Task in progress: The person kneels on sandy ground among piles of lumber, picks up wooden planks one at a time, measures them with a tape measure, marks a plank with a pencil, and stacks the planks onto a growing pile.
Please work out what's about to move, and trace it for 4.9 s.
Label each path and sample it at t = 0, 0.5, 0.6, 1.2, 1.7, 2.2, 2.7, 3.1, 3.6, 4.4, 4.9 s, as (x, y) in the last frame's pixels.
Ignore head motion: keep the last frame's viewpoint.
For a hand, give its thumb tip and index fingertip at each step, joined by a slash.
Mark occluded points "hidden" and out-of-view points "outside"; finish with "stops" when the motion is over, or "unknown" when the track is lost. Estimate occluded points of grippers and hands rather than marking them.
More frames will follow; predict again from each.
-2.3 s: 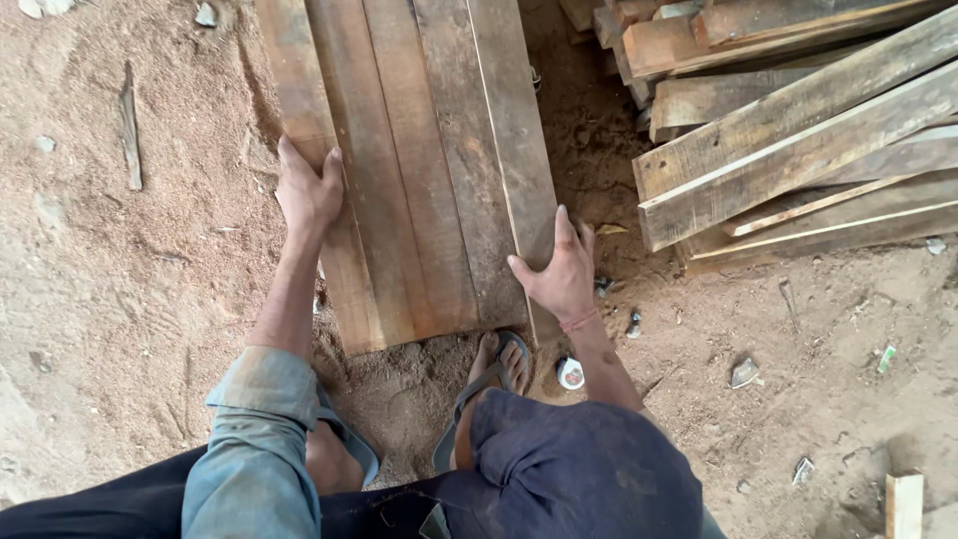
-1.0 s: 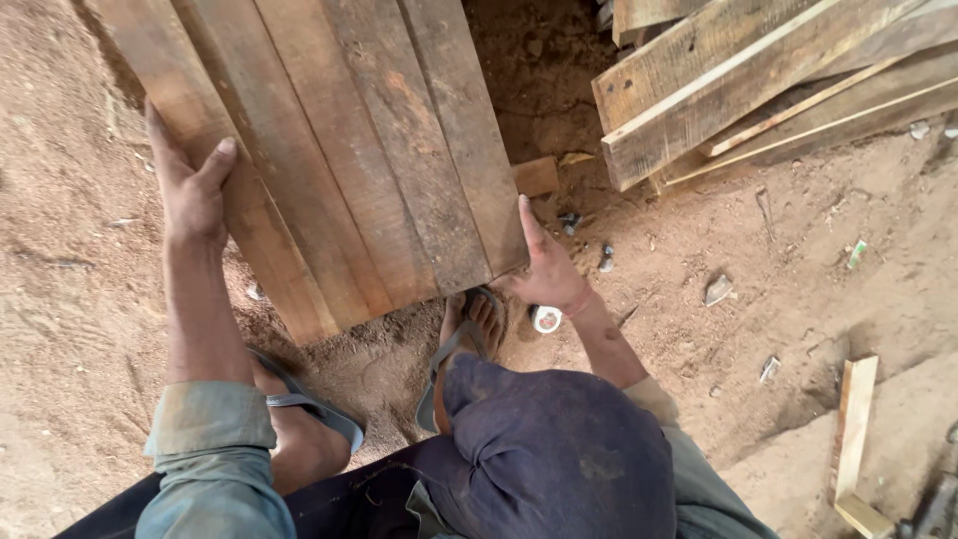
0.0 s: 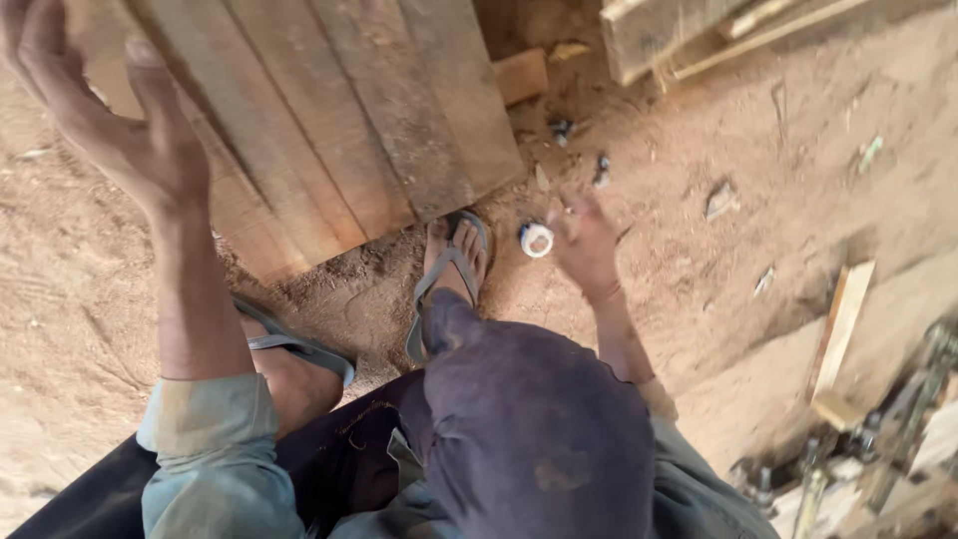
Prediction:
white and blue tape measure: (536, 240) (533, 228) (548, 225) outside outside outside (542, 207) (535, 224) stops
small black marking crayon: (603, 162) (603, 162) (603, 162) (603, 162) (603, 162) (603, 162) (603, 162) (603, 162) (608, 162) (80, 36) outside
left hand: (140, 47)/(65, 5) (505, 197)/(499, 184) (517, 197)/(511, 190) (119, 92)/(139, 115) (151, 117)/(159, 139) (199, 103)/(140, 123) (135, 111)/(106, 108) (165, 89)/(109, 87) (202, 105)/(88, 100) (250, 88)/(135, 85) (247, 90)/(127, 85)
right hand: (548, 210)/(559, 185) (536, 235)/(533, 206) (567, 224)/(540, 198) outside outside outside (511, 214)/(531, 209) (507, 214)/(522, 209) (598, 156)/(607, 148) (102, 37)/(106, 11) outside

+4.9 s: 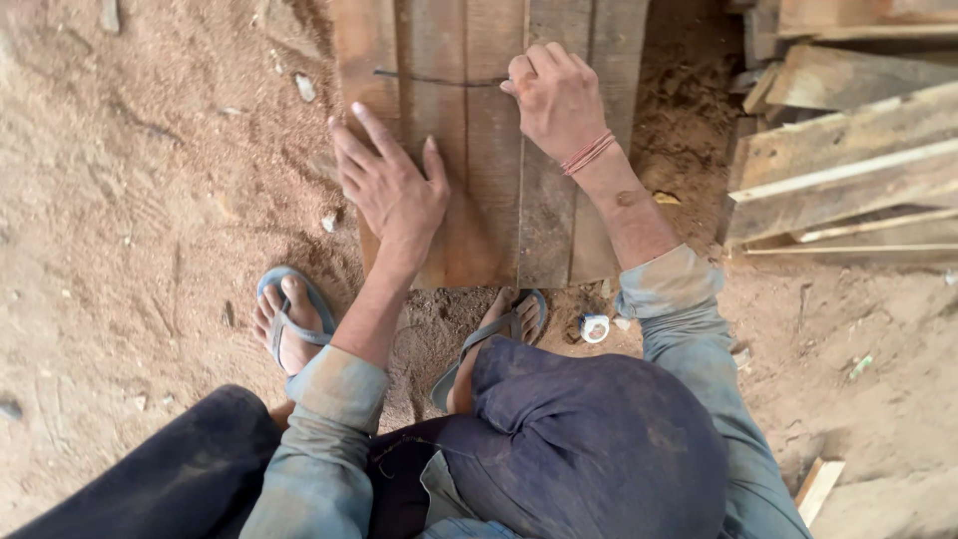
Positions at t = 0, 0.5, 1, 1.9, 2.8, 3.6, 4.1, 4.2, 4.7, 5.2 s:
small black marking crayon: (503, 84) (604, 79) (368, 63) (604, 31) (620, 141) hidden hidden hidden hidden hidden
grey-brown plank with pale edge: (846, 192) (846, 192) (846, 192) (846, 192) (846, 192) (846, 192) (865, 203) (866, 205) (853, 246) (823, 88)
yellowish plank with nail holes: (846, 142) (846, 142) (846, 142) (846, 142) (846, 142) (846, 142) (912, 133) (930, 95) (940, 72) (940, 72)
dark grey weathered plank: hidden hidden hidden hidden hidden hidden (922, 215) (922, 215) (899, 203) (876, 192)
left hand: (428, 142)/(351, 106) (424, 143)/(349, 106) (427, 139)/(351, 106) (425, 145)/(350, 108) (380, 115)/(302, 61) (642, 165)/(636, 134) (756, 123)/(748, 100) (801, 76)/(784, 42) (662, 276)/(739, 196) (564, 249)/(585, 121)
right hand: (505, 84)/(521, 83) (598, 73)/(607, 75) (365, 45)/(370, 45) (596, 24)/(611, 31) (612, 127)/(617, 126) (582, 314)/(592, 310) (750, 204)/(724, 209) (768, 201)/(738, 189) (533, 296)/(552, 257) (816, 143)/(809, 168)

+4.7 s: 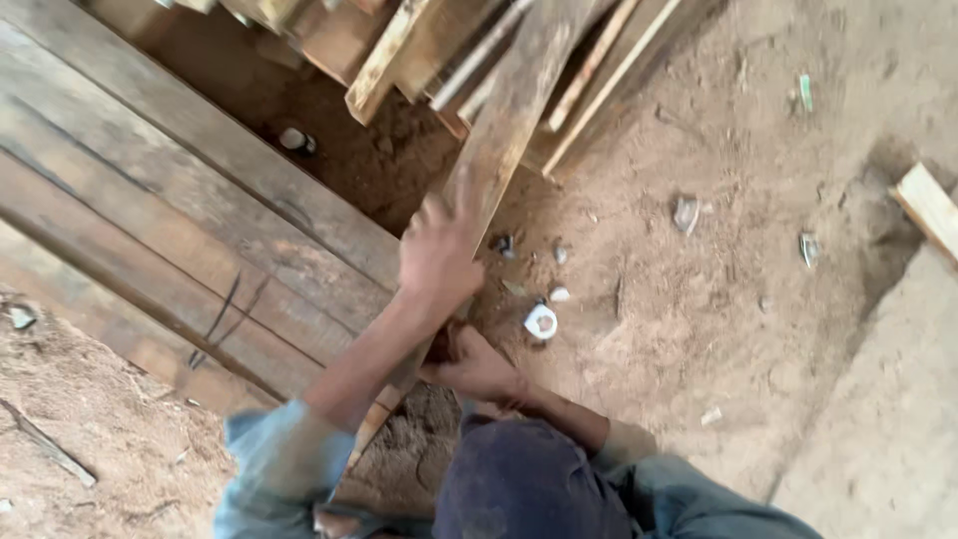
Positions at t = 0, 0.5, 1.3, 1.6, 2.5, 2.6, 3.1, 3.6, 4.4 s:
grey-brown plank with pale edge: (501, 135) (291, 142) (25, 419) outside outside outside (54, 341) (173, 287) (164, 332)
dark grey weathered plank: (577, 23) (558, 34) (609, 104) (423, 140) (116, 354) (121, 347) (99, 342) (99, 342) (149, 344)
left hand: (485, 260)/(457, 164) (372, 340)/(287, 266) (110, 416)/(9, 417) (57, 436)/outside (39, 469)/outside (57, 453)/outside (200, 341)/(137, 330) (227, 310)/(193, 309) (242, 335)/(153, 362)
right hand: (428, 367)/(419, 326) (489, 59)/(518, 66) (545, 243)/(538, 233) (483, 302)/(489, 223) (272, 396)/(252, 321) (266, 389)/(250, 319) (268, 360)/(256, 334) (330, 371)/(329, 304) (316, 406)/(307, 342)

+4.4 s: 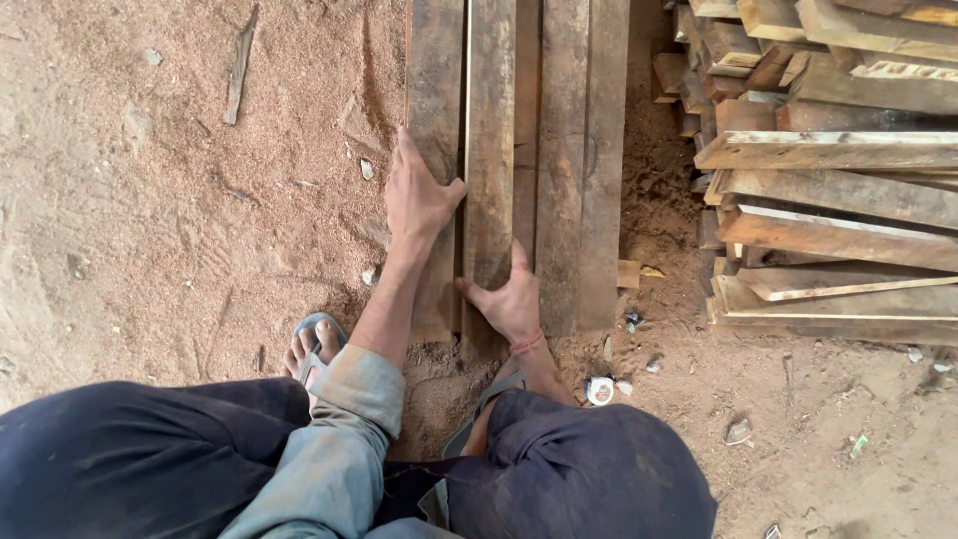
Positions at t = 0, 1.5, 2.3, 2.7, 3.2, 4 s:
grey-brown plank with pale edge: (491, 135) (476, 186) (492, 149) stops
yellowish plank with nail holes: (831, 151) (831, 151) (831, 151) (831, 151) (791, 171) (727, 223)
dark grey weathered plank: (434, 120) (428, 180) (427, 151) (452, 113) stops
left hand: (458, 181)/(394, 125) (451, 180)/(386, 122) (454, 150)/(391, 97) (415, 88)/(412, 64) (406, 101)/(388, 71) (431, 112)/(413, 70)
right hand: (458, 278)/(495, 236) (445, 337)/(469, 265) (482, 328)/(533, 271) (712, 253)/(736, 240) (829, 160)/(828, 164) (611, 349)/(648, 325)

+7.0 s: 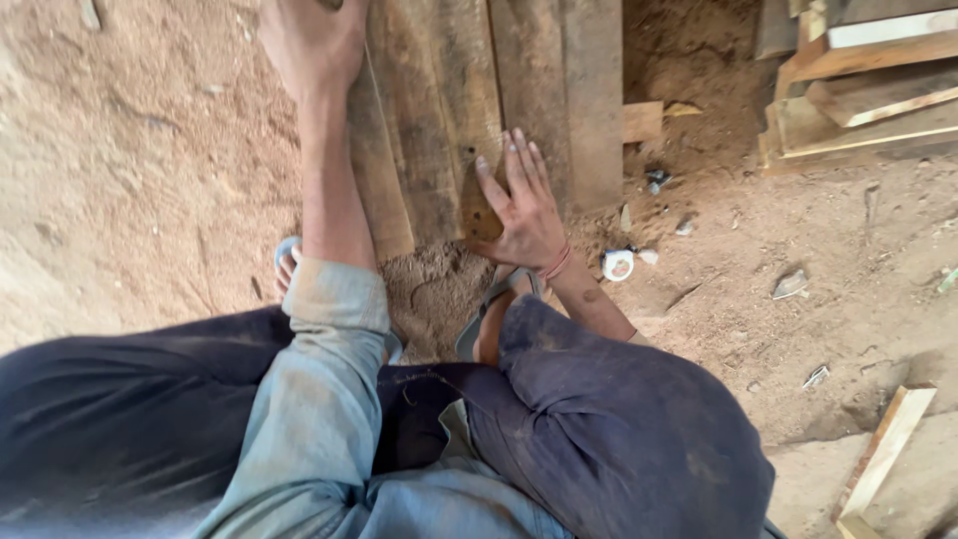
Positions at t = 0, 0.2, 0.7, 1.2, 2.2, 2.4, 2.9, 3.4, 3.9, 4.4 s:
yellowish plank with nail holes: (467, 97) (467, 53) outside outside outside stops
orange-brown plank: (876, 45) (876, 45) (876, 45) (876, 45) (826, 61) (851, 89) (866, 170) (811, 176) (785, 198) (785, 262)
right hand: (461, 243)/(478, 156) (454, 252)/(482, 155) (471, 92)/outside outside (940, 3)/outside (956, 37)/outside (816, 213)/(824, 158) (747, 196)/(788, 186) (768, 250)/(751, 222) (828, 283)/(795, 266)

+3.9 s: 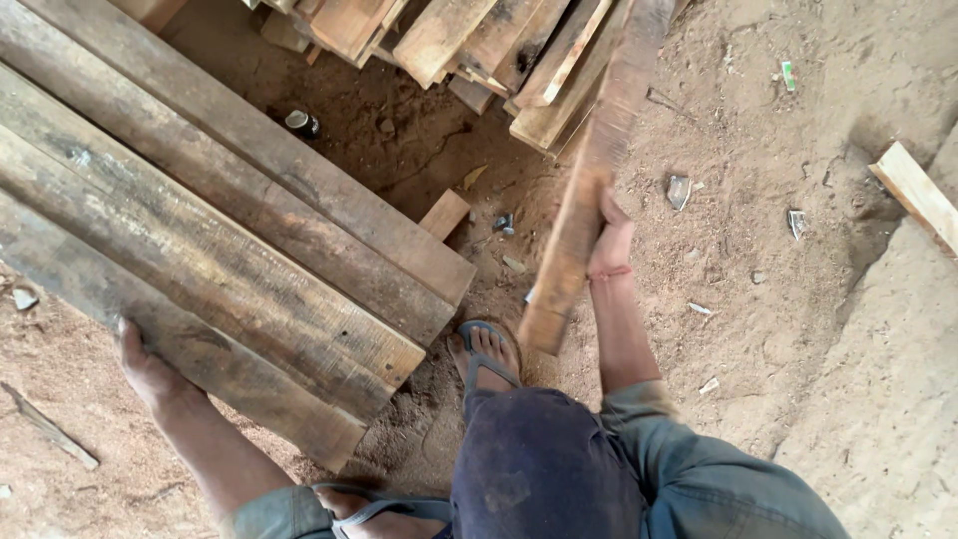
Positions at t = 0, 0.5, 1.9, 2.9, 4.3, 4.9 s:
orange-brown plank: (602, 150) (661, 179) hidden (740, 124) stops
pale yellow plank: (561, 108) (561, 108) (495, 170) (147, 305) (201, 167) (133, 160)
left hand: (123, 325)/(138, 302) (132, 330)/(137, 312) (138, 307)/(114, 290) (154, 306)/(109, 305) (138, 319)/(127, 307) (149, 290)/(102, 300)
right hand: (609, 196)/(585, 188) (673, 174)/(652, 181) (561, 227)/(607, 173) (355, 297)/(355, 219) (419, 369)/(373, 305) (407, 347)/(376, 297)

